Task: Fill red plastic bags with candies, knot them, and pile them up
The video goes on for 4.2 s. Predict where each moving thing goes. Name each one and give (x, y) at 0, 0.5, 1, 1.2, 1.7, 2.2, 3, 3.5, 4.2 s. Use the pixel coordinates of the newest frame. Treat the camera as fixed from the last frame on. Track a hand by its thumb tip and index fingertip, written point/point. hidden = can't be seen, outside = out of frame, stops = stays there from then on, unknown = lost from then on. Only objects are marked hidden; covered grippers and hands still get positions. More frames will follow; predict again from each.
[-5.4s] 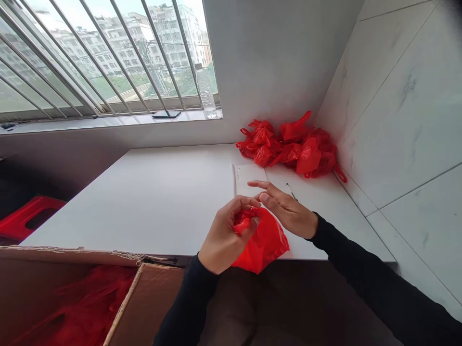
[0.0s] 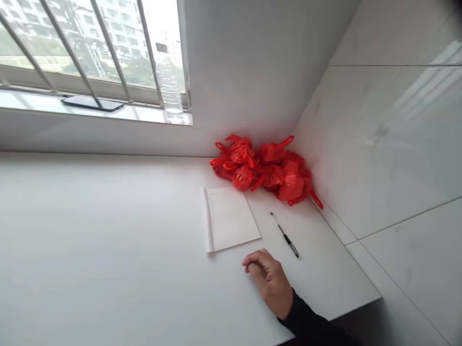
red plastic candy bag: (273, 152) (267, 149) (265, 133) (248, 202) (248, 274) (239, 265) (254, 315) (250, 286) (242, 307)
right hand: (251, 263)/(244, 268) (276, 154)/(285, 137) (292, 124)/(290, 125) (295, 175)/(284, 175) (300, 269)/(279, 250) (304, 270)/(297, 259) outside (348, 300)/(336, 297) (267, 313)/(255, 306)

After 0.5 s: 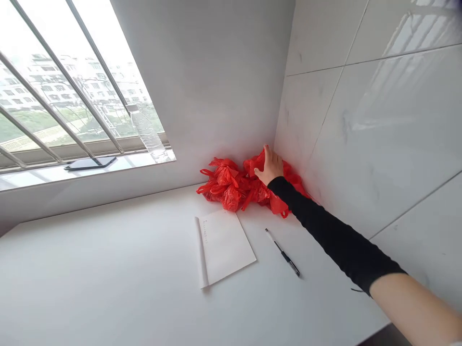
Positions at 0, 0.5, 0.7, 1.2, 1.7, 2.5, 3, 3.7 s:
red plastic candy bag: (256, 163) (245, 155) (235, 260) outside outside outside outside outside
right hand: (259, 170)/(264, 152) (253, 150)/(253, 150) (250, 210)/(243, 209) (279, 306)/(256, 286) (287, 305)/(281, 291) outside outside outside

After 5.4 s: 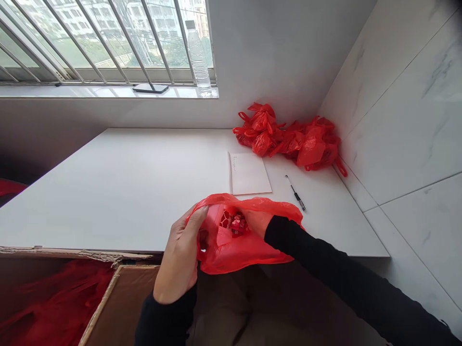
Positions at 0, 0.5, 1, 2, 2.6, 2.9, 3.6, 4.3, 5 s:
red plastic candy bag: (242, 234) (243, 235) (248, 239) (248, 235) (225, 228) (233, 245) hidden (223, 235) (234, 230)
left hand: (210, 207)/(210, 225) (214, 211)/(212, 231) (213, 212)/(214, 237) (202, 221)/(202, 197) (197, 160)/(188, 145) (209, 191)/(209, 169) unknown

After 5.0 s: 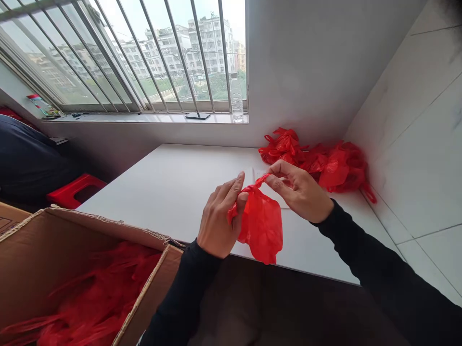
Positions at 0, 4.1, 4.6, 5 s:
right hand: (262, 179)/(264, 183) (318, 160)/(319, 153) unknown

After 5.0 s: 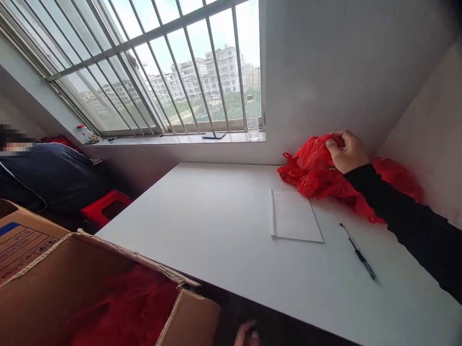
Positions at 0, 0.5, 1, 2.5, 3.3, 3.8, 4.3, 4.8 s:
red plastic candy bag: (316, 155) (290, 282) (290, 292) (296, 272) (303, 271) (304, 277) (305, 282) (304, 284)
right hand: (326, 141)/(327, 138) (304, 246)/(294, 246) (303, 267)/(296, 260) (372, 263)/(381, 232) (311, 266)/(302, 238) (327, 275)/(308, 254) (320, 264)/(300, 250) (314, 271)/(305, 264)

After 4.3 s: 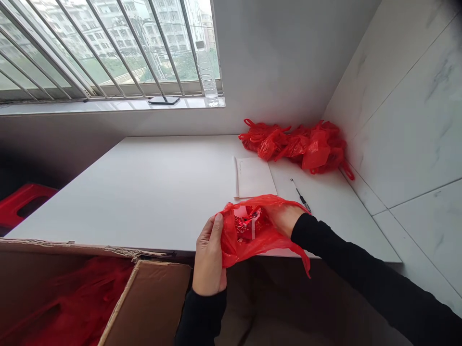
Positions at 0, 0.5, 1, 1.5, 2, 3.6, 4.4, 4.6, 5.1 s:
red plastic candy bag: (253, 229) (252, 230) (252, 233) (251, 235) (263, 232) (255, 233) (245, 252) (243, 246) (241, 230)
left hand: (224, 215)/(227, 209) (226, 223)/(220, 203) (226, 226)/(211, 201) (216, 222)/(211, 205) (219, 242)/(223, 227) (205, 195)/(219, 195) unknown
right hand: (268, 214)/(254, 208) (264, 221)/(259, 218) (253, 223)/(251, 213) (257, 238)/(252, 238) (309, 231)/(300, 218) (299, 201)/(294, 201) (262, 213)/(257, 198) (260, 208)/(257, 194) (245, 205)/(240, 194)

